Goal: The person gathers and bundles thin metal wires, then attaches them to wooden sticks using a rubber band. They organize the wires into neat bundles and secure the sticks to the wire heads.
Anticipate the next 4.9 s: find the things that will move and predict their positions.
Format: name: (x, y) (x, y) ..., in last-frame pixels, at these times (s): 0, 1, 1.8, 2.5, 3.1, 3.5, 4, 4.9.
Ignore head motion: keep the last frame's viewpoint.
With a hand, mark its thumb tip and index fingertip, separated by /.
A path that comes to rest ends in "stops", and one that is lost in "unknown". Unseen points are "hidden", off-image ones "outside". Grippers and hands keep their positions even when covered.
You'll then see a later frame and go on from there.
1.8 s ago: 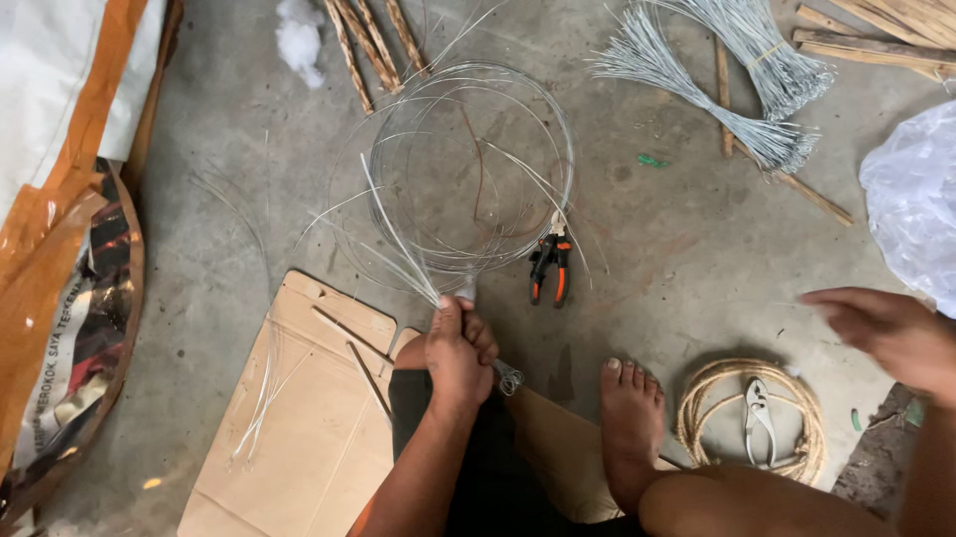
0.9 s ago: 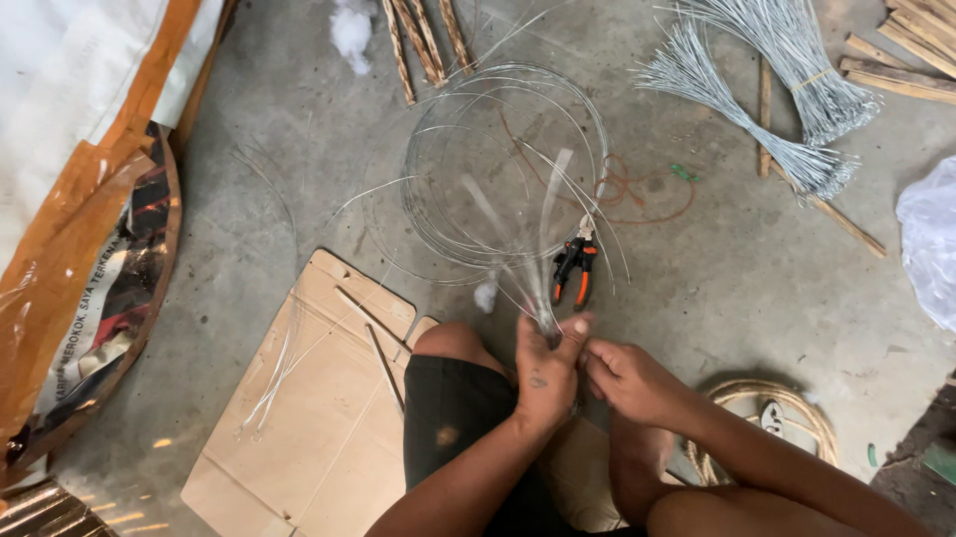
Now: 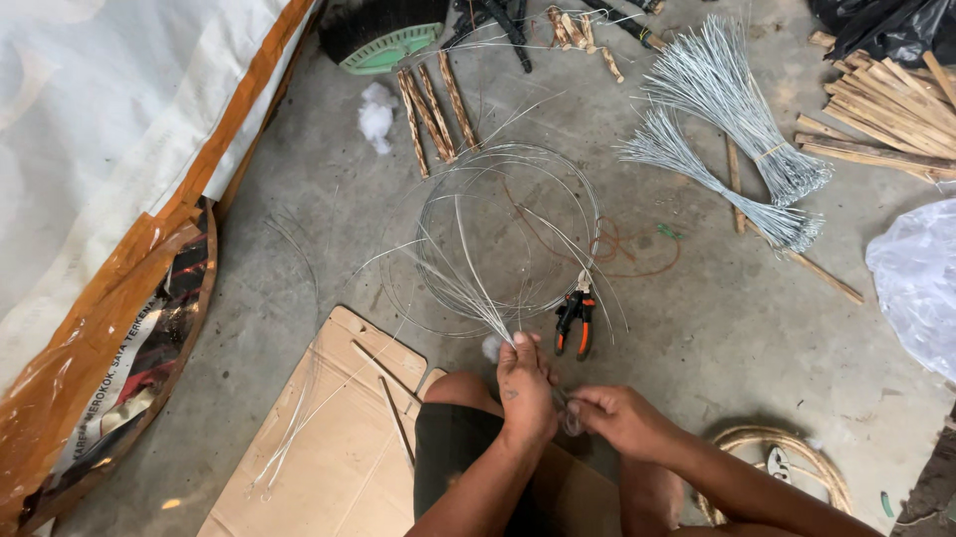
small bunch of looped wires: (508, 337) (505, 352) (520, 368) (592, 400) (570, 323) (614, 275) (583, 295) (591, 304)
medium bundle of looped wires: (724, 192) (724, 192) (724, 192) (724, 192) (738, 194) (711, 213) (603, 227) (621, 231)
left hand: (519, 331)/(535, 340) (452, 291)/(471, 336) (380, 283)/(377, 289) (658, 398)/(644, 390) (606, 314)/(595, 307) (656, 264)/(645, 275) (630, 239)/(636, 242) (644, 252)/(640, 252)
right hand: (572, 407)/(568, 414) (588, 438)/(579, 450) (613, 417)/(626, 425) (704, 358)/(679, 347) (757, 205)/(758, 196) (717, 235)/(714, 230) (668, 311)/(657, 304) (680, 340)/(669, 342)

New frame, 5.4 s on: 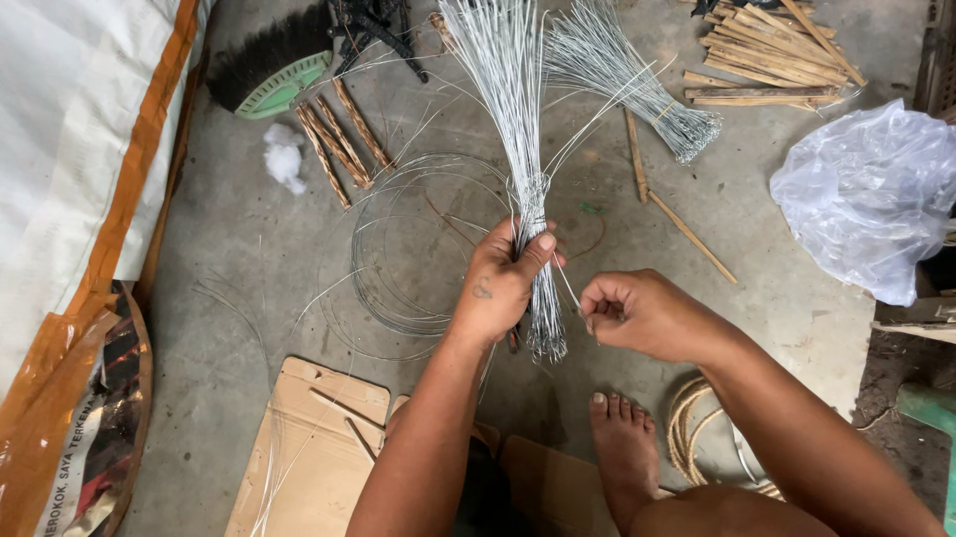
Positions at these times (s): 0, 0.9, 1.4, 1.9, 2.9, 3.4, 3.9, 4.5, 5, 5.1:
small bunch of looped wires: (515, 283) (505, 278) (517, 284) (544, 292) (465, 256) (453, 295) (451, 319) (469, 296) (580, 292) (556, 289)
medium bundle of looped wires: (532, 216) (513, 214) (503, 224) (531, 239) (748, 70) (714, 85) stops
left hand: (551, 239)/(554, 230) (539, 240)/(542, 235) (534, 247)/(536, 238) (565, 257)/(559, 239) (447, 227)/(459, 216) (428, 266)/(441, 269) (436, 282)/(450, 282) (491, 240)/(495, 225) (594, 263)/(598, 260) (574, 261)/(572, 261)
right hand: (593, 326)/(591, 320) (592, 318)/(594, 307) (582, 336)/(583, 295) (581, 344)/(583, 319) (736, 164)/(757, 149) (585, 205)/(604, 192) (561, 249)/(559, 247) (571, 294)/(565, 293) (646, 227)/(639, 221) (744, 171)/(730, 173)

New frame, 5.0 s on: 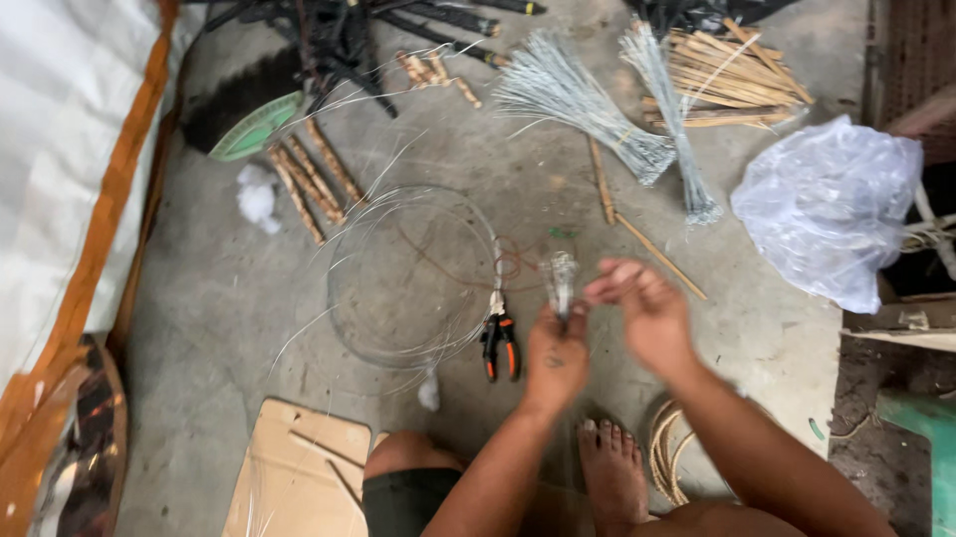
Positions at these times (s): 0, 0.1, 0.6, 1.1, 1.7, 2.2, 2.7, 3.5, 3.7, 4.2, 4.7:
small bunch of looped wires: (562, 343) (538, 338) (586, 347) (592, 353) stops
medium bundle of looped wires: (677, 130) (677, 130) (697, 136) (604, 252) (472, 296) (477, 292) (484, 301) (468, 325) (477, 324) (478, 326) (489, 330)
left hand: (572, 308)/(575, 304) (552, 306)/(550, 305) (592, 328)/(582, 323) (623, 272)/(660, 219) (447, 254)/(485, 256) (475, 261)/(482, 259) (472, 266)/(475, 256) (421, 269)/(466, 282) (425, 273)/(461, 294) (460, 288)/(478, 309) (478, 286)/(491, 305)
right hand: (620, 273)/(613, 266) (708, 216)/(695, 218) (697, 221)/(723, 208) (719, 318)/(701, 298) (616, 334)/(590, 288) (552, 356)/(530, 313) (538, 361)/(521, 325) (581, 319)/(566, 296) (525, 352)/(513, 330) (519, 353)/(507, 333) (518, 363)/(506, 334)

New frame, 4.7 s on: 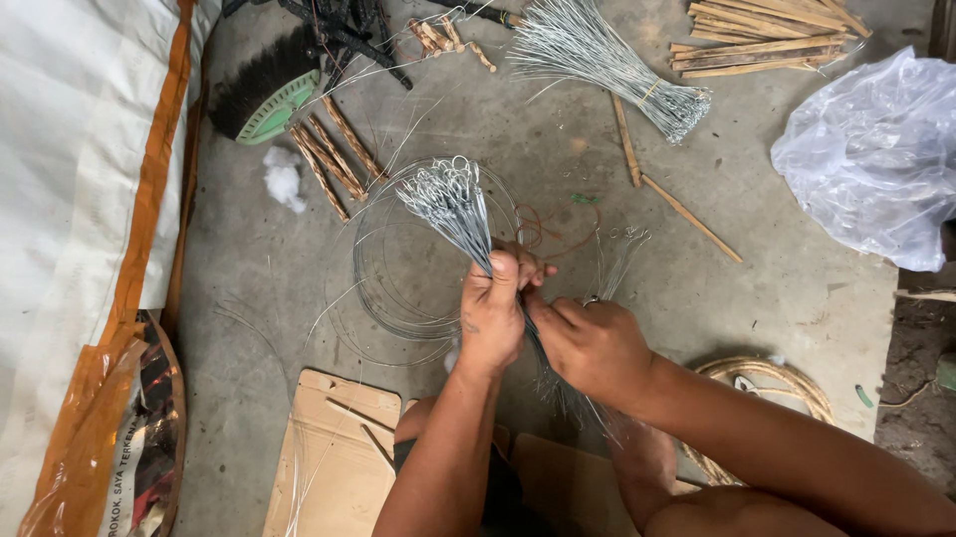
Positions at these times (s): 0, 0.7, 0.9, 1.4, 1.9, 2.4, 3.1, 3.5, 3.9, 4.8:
medium bundle of looped wires: (515, 298) (511, 290) (509, 288) (516, 285) (530, 278) (532, 277) (537, 278) (537, 281) (537, 278) (411, 287)
left hand: (497, 254)/(514, 273) (475, 262)/(513, 275) (469, 265)/(512, 275) (474, 258)/(511, 253) (513, 281)/(537, 260) (521, 281)/(541, 260) (523, 286)/(535, 252) (528, 290)/(541, 257) (530, 283)/(541, 256) (406, 280)/(415, 260)
right hand: (546, 328)/(532, 300) (551, 310)/(552, 303) (548, 308)/(547, 302) (565, 312)/(563, 308) (569, 308)/(567, 304) (566, 305)/(564, 298) (569, 322)/(552, 286) (573, 318)/(555, 286) (571, 312)/(563, 293) (819, 203)/(816, 196)

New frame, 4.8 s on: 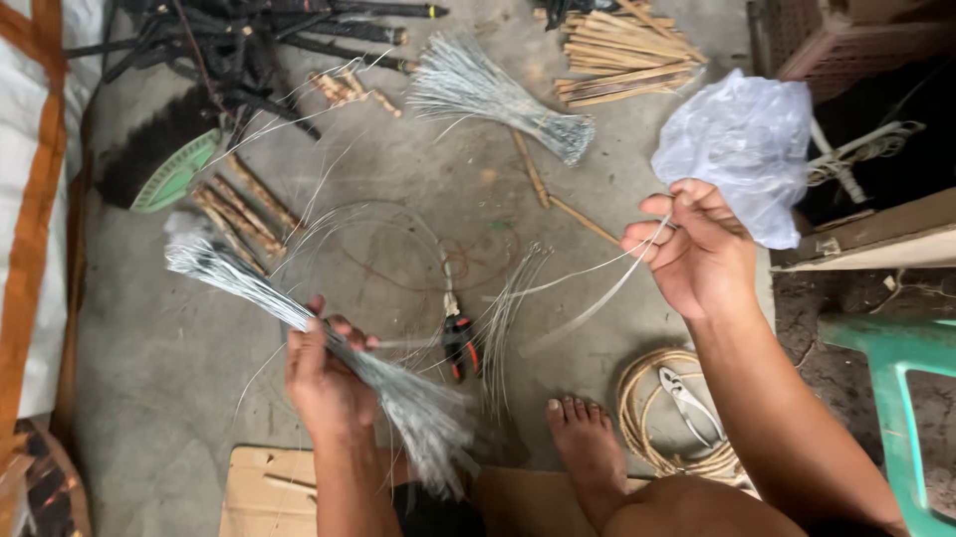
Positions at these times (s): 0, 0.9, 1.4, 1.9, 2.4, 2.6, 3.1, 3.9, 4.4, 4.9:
medium bundle of looped wires: (321, 331) (545, 351) (505, 380) (449, 391) (471, 372) (481, 379) (490, 364) (526, 101) (541, 99) (450, 276)
thick bundle of looped wires: (515, 107) (515, 107) (515, 107) (515, 107) (515, 107) (515, 107) (515, 107) (515, 107) (453, 63) (374, 249)
single thin wire strand: (597, 268) (660, 227) (617, 238) (614, 278) (612, 309) stops
left hand: (314, 324)/(322, 302) (557, 352)/(552, 333) (517, 386)/(515, 357) (469, 394)/(475, 373) (425, 374)/(426, 367) (424, 377)/(423, 376) (405, 372)/(404, 366) (500, 329)/(492, 292) (517, 354)/(507, 326) (457, 242)/(438, 238)
right hand: (683, 199)/(679, 193) (623, 259)/(632, 243) (631, 278)/(613, 273) (561, 338)/(565, 289) (522, 386)/(542, 373) (523, 392)/(546, 375) (526, 373)/(546, 355) (528, 107)/(543, 72) (537, 129)/(555, 101) (486, 333)/(473, 312)

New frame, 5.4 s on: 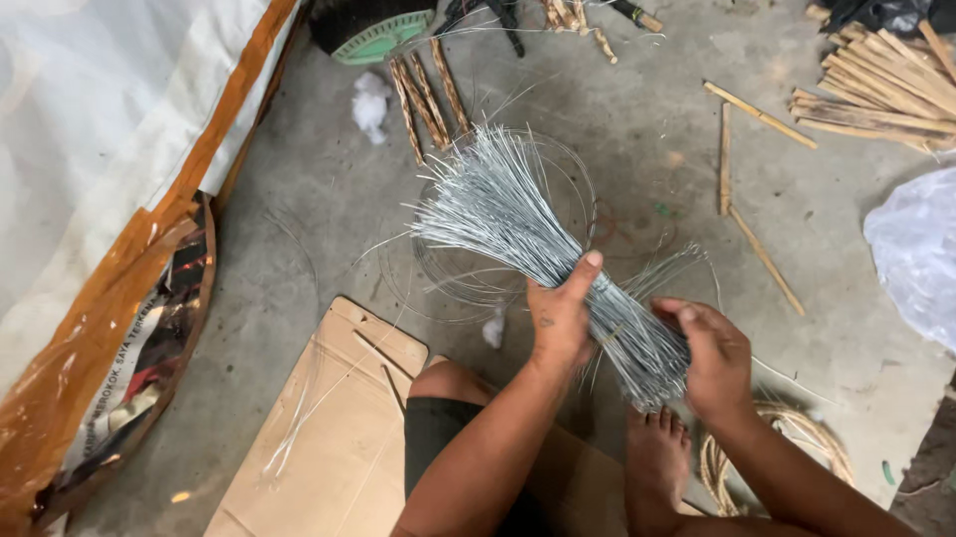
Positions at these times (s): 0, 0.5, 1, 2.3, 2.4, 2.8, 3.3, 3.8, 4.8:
small bunch of looped wires: (639, 283) (639, 283) (639, 283) (639, 283) (639, 283) (639, 283) (639, 283) (639, 283) (649, 315)
medium bundle of looped wires: (575, 283) (612, 336) (585, 344) (638, 362) (664, 380) (706, 344) (591, 267) (542, 310) (532, 319)
thick bundle of looped wires: (565, 272) (602, 321) (577, 332) (625, 360) (655, 374) (711, 343) (604, 264) (549, 302) (535, 308)
single thin wire strand: (754, 358) (754, 358) (754, 358) (754, 358) (754, 358) (754, 358) (754, 358) (749, 342) (862, 383)
left hand: (593, 262)/(566, 250) (623, 326)/(635, 315) (595, 326)/(584, 313) (674, 375)/(705, 322) (661, 372)/(664, 330) (671, 335)/(674, 326) (593, 294)/(584, 263) (555, 339)/(554, 326) (560, 359)/(559, 342)
right hand: (684, 318)/(659, 313) (624, 394)/(596, 366) (597, 409)/(601, 387) (697, 417)/(705, 383) (698, 405)/(705, 383) (764, 356)/(756, 340) (908, 306)/(924, 289) (751, 355)/(757, 357) (709, 269)/(709, 266)

